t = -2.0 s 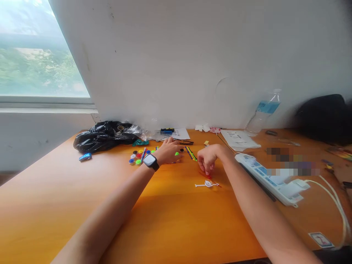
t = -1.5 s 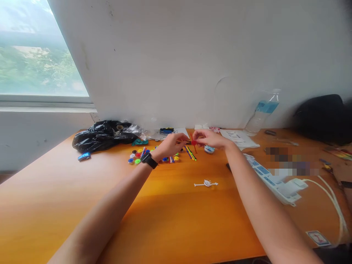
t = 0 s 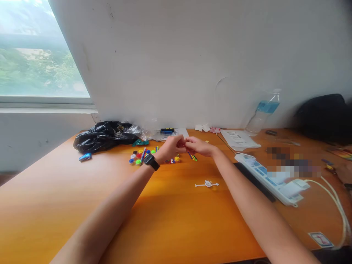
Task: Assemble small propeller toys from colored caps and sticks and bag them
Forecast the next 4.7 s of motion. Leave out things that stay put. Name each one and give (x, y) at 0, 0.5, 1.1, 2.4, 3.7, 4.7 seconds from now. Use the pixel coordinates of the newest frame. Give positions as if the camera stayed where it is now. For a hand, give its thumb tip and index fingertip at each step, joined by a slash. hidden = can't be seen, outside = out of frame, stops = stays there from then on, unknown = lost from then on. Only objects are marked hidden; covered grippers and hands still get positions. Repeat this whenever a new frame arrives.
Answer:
red propeller stick: hidden (191, 144) (190, 153) hidden hidden hidden
white cap: (208, 183) (208, 183) (208, 183) (183, 137) (182, 157) (181, 157)
white propeller stick: (207, 185) (207, 185) (207, 185) (185, 139) (192, 159) (186, 159)
left hand: (184, 149)/(181, 147) (189, 158)/(190, 158) (187, 155)/(190, 155) (184, 140)/(184, 138) (183, 159)/(187, 159) (169, 133)/(169, 133)
right hand: (183, 146)/(185, 146) (188, 151)/(192, 149) (196, 155)/(195, 155) (184, 138)/(184, 135) (185, 152)/(190, 148) (186, 147)/(184, 147)

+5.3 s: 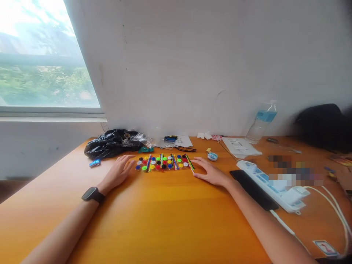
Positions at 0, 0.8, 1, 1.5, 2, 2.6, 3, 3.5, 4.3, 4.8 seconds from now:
blue cap: (138, 168) (138, 168) (138, 168) (138, 168) (138, 168) (132, 174) (169, 201) stops
left hand: (136, 160)/(138, 156) (133, 165)/(134, 160) (134, 164)/(133, 162) (133, 164)/(131, 165) (135, 163)/(135, 163) (137, 177)/(134, 177) (167, 201)/(170, 200) (147, 169)/(148, 167) (146, 167)/(145, 170) (150, 167)/(149, 170)
right hand: (195, 175)/(191, 162) (199, 165)/(193, 161) (199, 166)/(194, 161) (199, 166)/(198, 164) (199, 167)/(197, 165) (199, 168)/(196, 165) (199, 168)/(197, 165) (199, 168)/(196, 165) (198, 168)/(196, 165) (196, 165)/(194, 161)

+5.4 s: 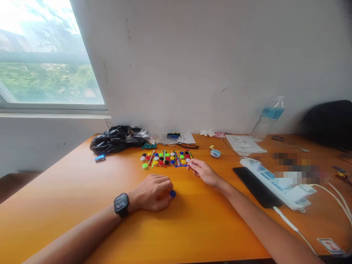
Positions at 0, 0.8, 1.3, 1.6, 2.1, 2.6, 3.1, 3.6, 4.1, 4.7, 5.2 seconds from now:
blue cap: (173, 194) (177, 181) stops
blue propeller stick: (183, 166) (173, 181) stops
left hand: (170, 196)/(172, 191) (176, 182)/(177, 178) (176, 182)/(176, 181) (175, 182)/(176, 180) (178, 186)/(174, 187) (176, 183)/(175, 175) (160, 162)/(162, 161) (140, 157)/(143, 154) (143, 163)/(148, 156) (148, 160)/(150, 154) (142, 156)/(146, 154)
right hand: (188, 164)/(189, 171) (180, 176)/(180, 181) (180, 177)/(179, 179) (178, 178)/(179, 180) (179, 179)/(181, 181) (181, 170)/(181, 173) (191, 157)/(191, 168) (194, 156)/(192, 167) (194, 156)/(192, 167) stops

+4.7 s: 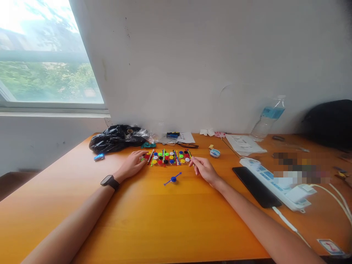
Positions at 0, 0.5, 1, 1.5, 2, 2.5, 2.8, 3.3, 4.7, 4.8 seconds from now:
blue cap: (173, 179) (173, 179) (173, 179) (173, 179) (173, 179) (174, 179) (180, 177) (189, 174) (189, 170) (189, 170)
blue propeller stick: (173, 178) (173, 178) (173, 178) (173, 178) (173, 178) (172, 179) (177, 183) (189, 174) (189, 170) (189, 170)
green cap: (142, 160) (144, 160) (143, 160) (142, 160) (151, 164) (165, 176) stops
left hand: (148, 159)/(150, 153) (141, 154)/(145, 153) (147, 160)/(145, 160) (146, 160)/(146, 161) (152, 168)/(154, 165) (164, 175)/(165, 174) (158, 168)/(161, 165) (144, 163)/(144, 165) (151, 157)/(151, 160) (150, 156)/(150, 159)
right hand: (192, 157)/(190, 167) (192, 157)/(190, 167) (192, 157)/(190, 167) (190, 159)/(190, 169) (188, 161)/(189, 171) (176, 184)/(171, 179) (179, 179)/(178, 182) (186, 175)/(187, 177) (186, 170)/(186, 172) (185, 170)/(185, 171)

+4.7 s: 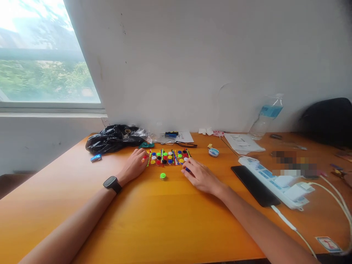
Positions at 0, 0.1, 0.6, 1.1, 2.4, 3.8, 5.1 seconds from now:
green cap: (163, 176) (163, 176) (164, 176) (166, 176) (171, 178) (174, 181) (173, 180)
green propeller stick: hidden hidden (171, 180) (183, 166) (170, 176) (172, 180) (173, 180)
left hand: (149, 157)/(149, 160) (148, 156)/(148, 159) (170, 175)/(172, 177) (166, 178)/(166, 178) (171, 180)/(173, 178) (175, 184)/(173, 185) (139, 150)/(140, 150)
right hand: (184, 170)/(185, 172) (184, 170)/(184, 171) (176, 179)/(171, 172) (182, 167)/(180, 169) (177, 179)/(174, 178) (178, 180)/(178, 182) (187, 169)/(187, 170)

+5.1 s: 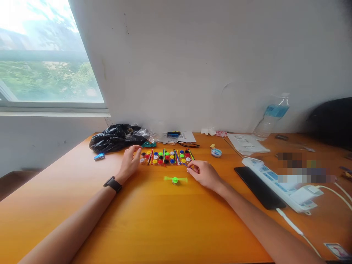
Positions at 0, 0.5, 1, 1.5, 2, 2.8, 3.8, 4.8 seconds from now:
blue propeller stick: hidden (193, 169) (198, 168) (203, 171) (203, 171) (203, 171) hidden hidden
green cap: (175, 180) (175, 180) (175, 180) (175, 180) (175, 180) (175, 181) (190, 178) (210, 174)
green propeller stick: (175, 179) (175, 179) (175, 179) (175, 179) (175, 179) (174, 182) (189, 175) (212, 176)
red cap: (147, 156) (145, 156) (144, 156) (153, 162) (157, 172) (156, 173) (163, 176) (176, 180)
left hand: (141, 150)/(142, 150) (148, 158)/(148, 158) (148, 158)/(147, 158) (158, 163)/(159, 163) (156, 178)/(158, 179) (154, 181)/(156, 181) (163, 180)/(166, 180) (150, 158)/(152, 155)
right hand: (189, 169)/(189, 170) (197, 171)/(197, 171) (194, 162)/(196, 167) (177, 181)/(175, 175) (177, 183)/(175, 173) (175, 192)/(172, 181) (188, 179)/(189, 181) (208, 176)/(210, 173)

